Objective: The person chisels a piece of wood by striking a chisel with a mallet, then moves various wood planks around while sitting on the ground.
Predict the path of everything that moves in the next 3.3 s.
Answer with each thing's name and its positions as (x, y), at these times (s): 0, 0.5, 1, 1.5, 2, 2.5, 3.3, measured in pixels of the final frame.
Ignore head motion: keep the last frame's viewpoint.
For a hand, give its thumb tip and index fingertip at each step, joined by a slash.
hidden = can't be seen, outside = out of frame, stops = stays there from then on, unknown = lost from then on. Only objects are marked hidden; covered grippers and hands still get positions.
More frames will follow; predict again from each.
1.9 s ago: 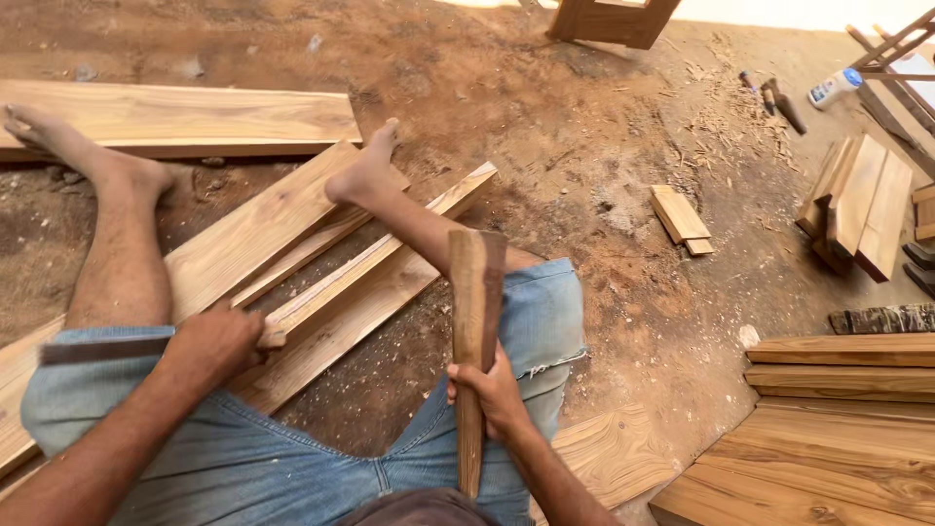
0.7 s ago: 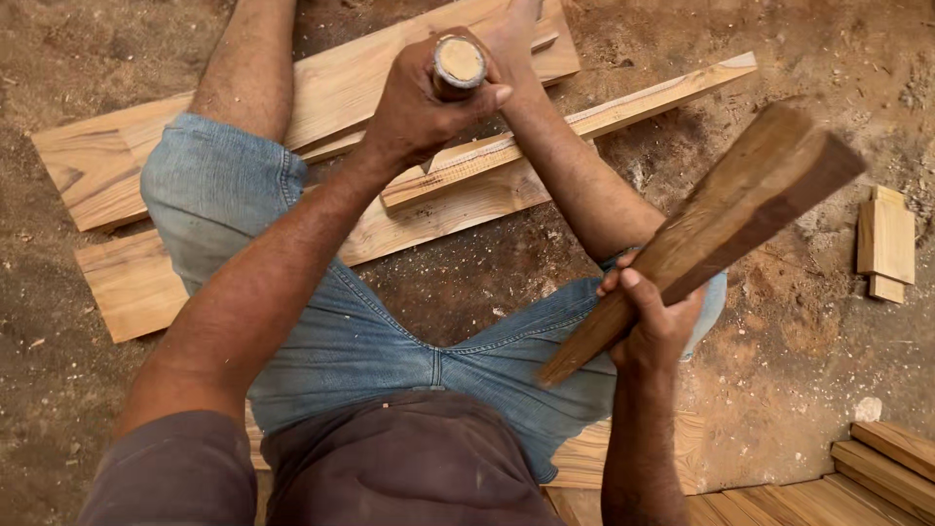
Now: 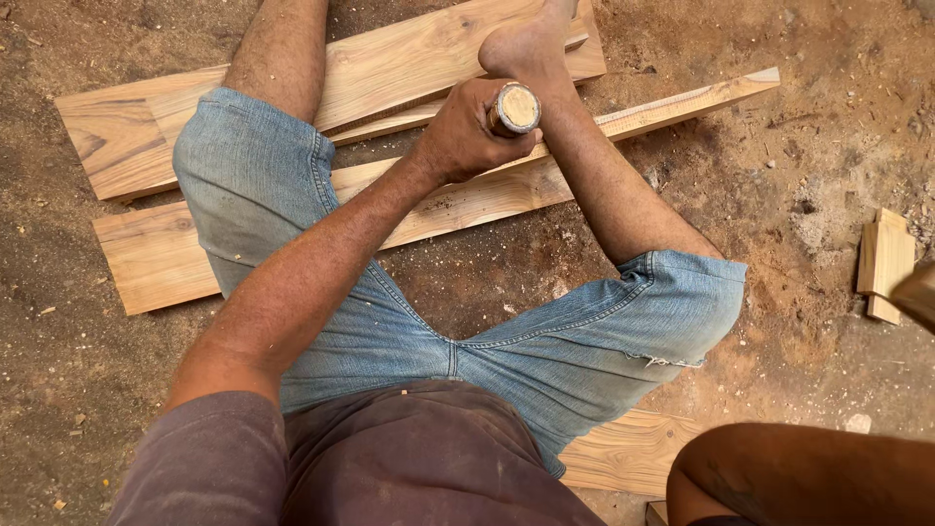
dark wooden mallet: (917, 297) (913, 261) (893, 300) (725, 146) (609, 149) (879, 133) (614, 158)
wooden-handled chisel: (507, 117) (523, 130) (518, 134) (504, 93) (508, 128) (501, 99) (508, 122)
right hand: (498, 39)/outside (505, 68)/(540, 0) (528, 64)/outside (591, 159)/(619, 91) (596, 167)/(602, 172) (544, 87)/(554, 73) (585, 200)/(604, 151)

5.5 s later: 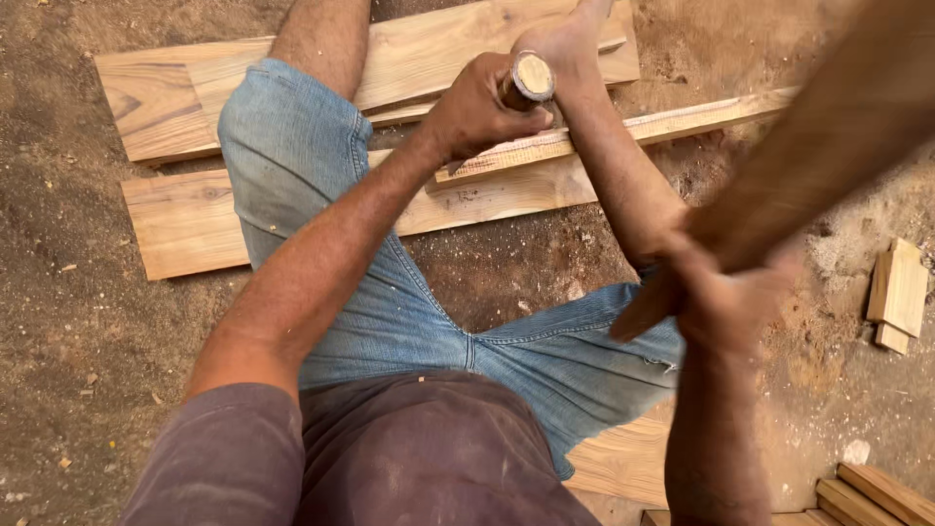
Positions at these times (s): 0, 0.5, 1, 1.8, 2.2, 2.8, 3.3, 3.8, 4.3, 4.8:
dark wooden mallet: (782, 187) (623, 161) (618, 161) (611, 161) (901, 295) (856, 288) (574, 249) (512, 389) (527, 327) (527, 327)
wooden-handled chisel: (522, 88) (520, 119) (513, 117) (517, 130) (524, 141) (512, 137) (426, 125) (500, 314) (588, 158) (564, 146)
short plank with chiseled edge: (625, 133) (625, 133) (625, 133) (625, 133) (625, 133) (625, 133) (625, 133) (625, 133) (620, 125) (637, 114)
left hand: (553, 132)/(552, 112) (546, 140)/(544, 122) (539, 154)/(540, 129) (536, 149)/(541, 122) (539, 158)/(538, 139) (530, 156)/(527, 138) (475, 136)/(458, 134) (472, 347)/(526, 294) (426, 210)/(407, 152) (424, 216)/(413, 163)
right hand: (583, 129)/(655, 47) (591, 187)/(627, 141) unknown

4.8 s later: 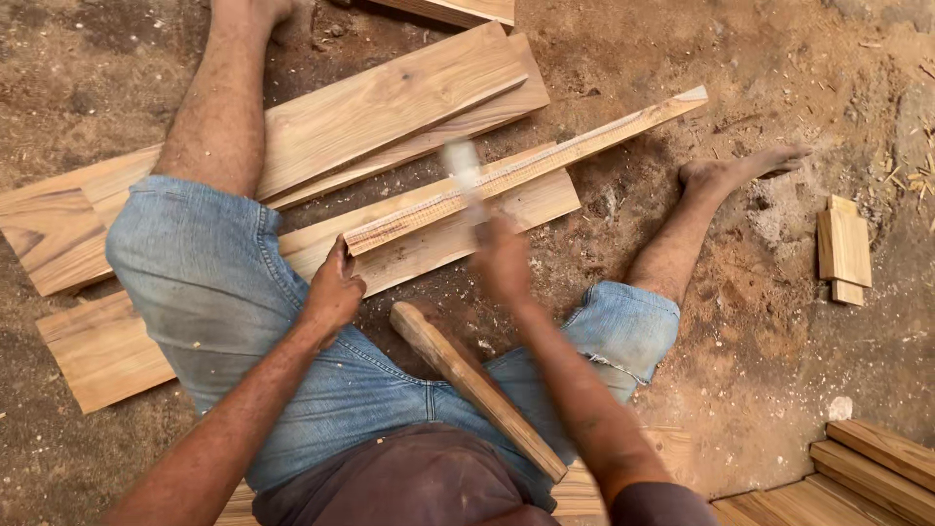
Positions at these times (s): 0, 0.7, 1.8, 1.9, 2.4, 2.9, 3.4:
wooden-handled chisel: (475, 202) (662, 240) (628, 288) (625, 286) (623, 264) (627, 221) (604, 246)
short plank with chiseled edge: (529, 168) (560, 175) (536, 218) (528, 207) (526, 179) outside hidden
left hand: (358, 289)/(338, 238) (468, 231)/(446, 177) (455, 234)/(439, 167) (480, 248)/(469, 175) (507, 244)/(508, 166) (473, 18)/outside (391, 194)/(380, 153)
right hand: (478, 232)/(482, 212) (636, 235)/(631, 224) (590, 261)/(591, 261) (590, 260)/(592, 260) (595, 254)/(596, 255) (599, 249)/(597, 249) (571, 255)/(574, 253)

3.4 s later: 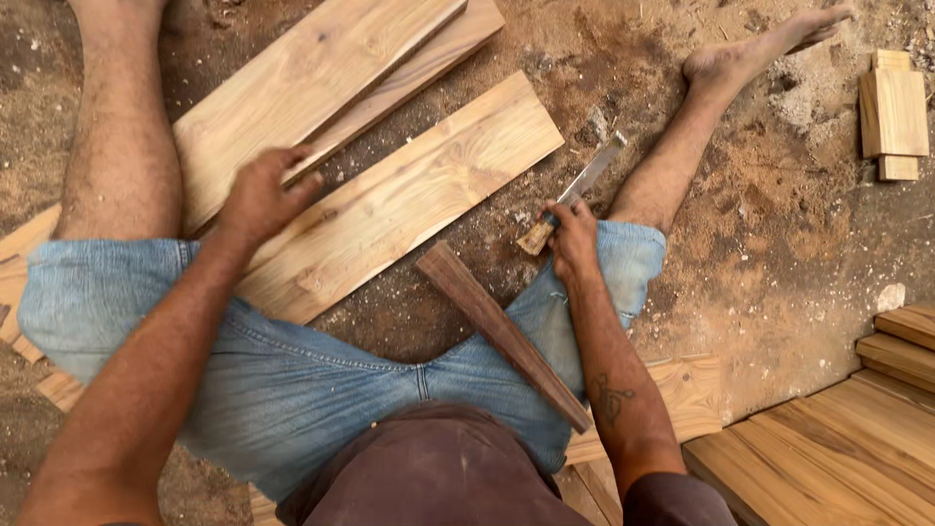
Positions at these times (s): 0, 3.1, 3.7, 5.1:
wooden-handled chisel: (567, 199) (628, 311) (595, 252) (548, 185)
long plank with tenon ends: (909, 324) outside (295, 245) (281, 255)
left hand: (332, 183)/(311, 138) (755, 242)/(817, 127) (361, 245)/(333, 213) (51, 446)/(30, 462)

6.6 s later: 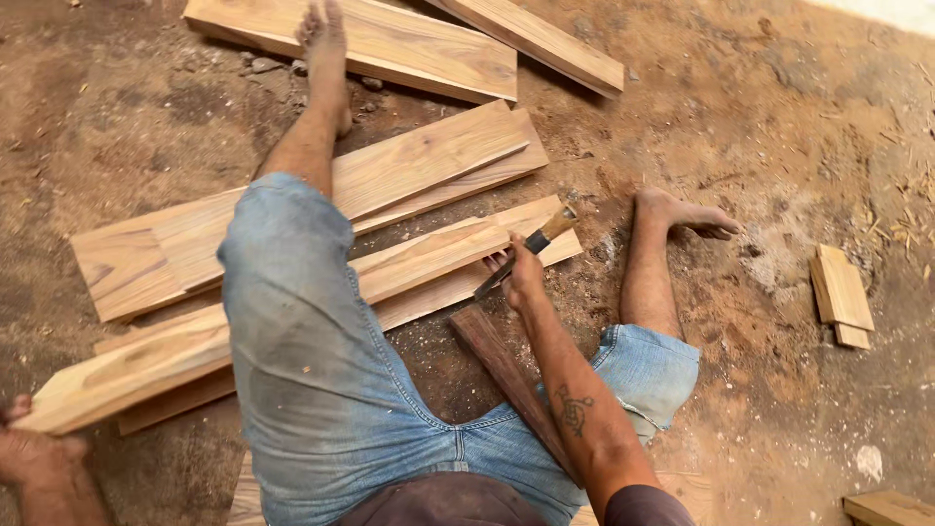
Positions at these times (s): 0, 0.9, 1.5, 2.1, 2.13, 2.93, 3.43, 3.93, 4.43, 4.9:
dark wooden mallet: (514, 389) (514, 389) (514, 389) (601, 354) (610, 353) (853, 302) (812, 242) (627, 218) (827, 263) (831, 260)
wooden-handled chisel: (532, 247) (493, 239) (527, 163) (572, 173) (575, 171) (556, 162) (554, 179) (550, 170) (555, 167) (566, 185)
long plank with tenon ends: (343, 297) (332, 281) (222, 330) stops
left hand: (324, 98)/(231, 48) (410, 65)/(342, 14) (519, 179)/(507, 169) (553, 204)/(546, 185) (555, 206)/(549, 187) (550, 200)/(547, 182) (551, 205)/(550, 182) (545, 196)/(544, 177) (554, 205)/(551, 189) (556, 211)/(559, 186)
right hand: (518, 238)/(507, 235) (476, 241)/(474, 235) (497, 315)/(520, 276) (585, 391)/(598, 347) (592, 390)/(601, 351) outside/(916, 301) (713, 274)/(764, 247) (608, 269)/(649, 218) (920, 211)/(901, 219) (752, 270)/(826, 250)

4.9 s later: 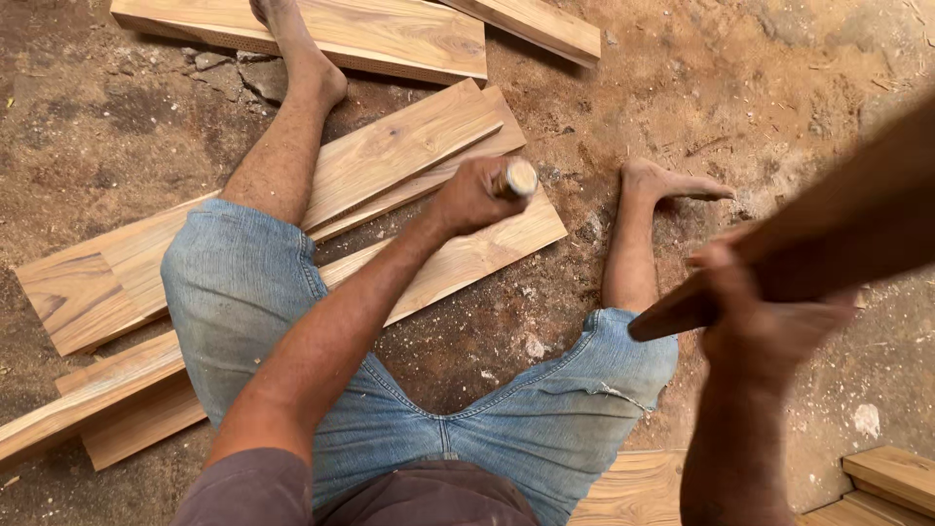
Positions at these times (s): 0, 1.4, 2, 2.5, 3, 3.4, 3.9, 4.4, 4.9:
dark wooden mallet: (811, 241) (818, 269) (771, 204) (573, 176) (758, 223) (783, 263) (601, 208) (757, 226) (813, 264)
wooden-handled chisel: (510, 183) (508, 193) (471, 158) (491, 172) (491, 163) (495, 163) (489, 164) (490, 173) (493, 189)
left hand: (525, 198)/(527, 170) (519, 200)/(523, 171) (507, 178)/(504, 159) (509, 187)/(507, 163) (515, 190)/(514, 163) (517, 188)/(516, 168) (506, 187)/(505, 166) (508, 198)/(506, 175) (508, 201)/(507, 171)
right hand: (727, 256)/(806, 229) (789, 251)/(873, 207) (677, 274)/(748, 225) (581, 252)/(619, 187) (743, 206)/(865, 147) (701, 281)/(755, 244) (576, 260)/(627, 205) (729, 221)/(848, 165) (828, 246)/(911, 196)

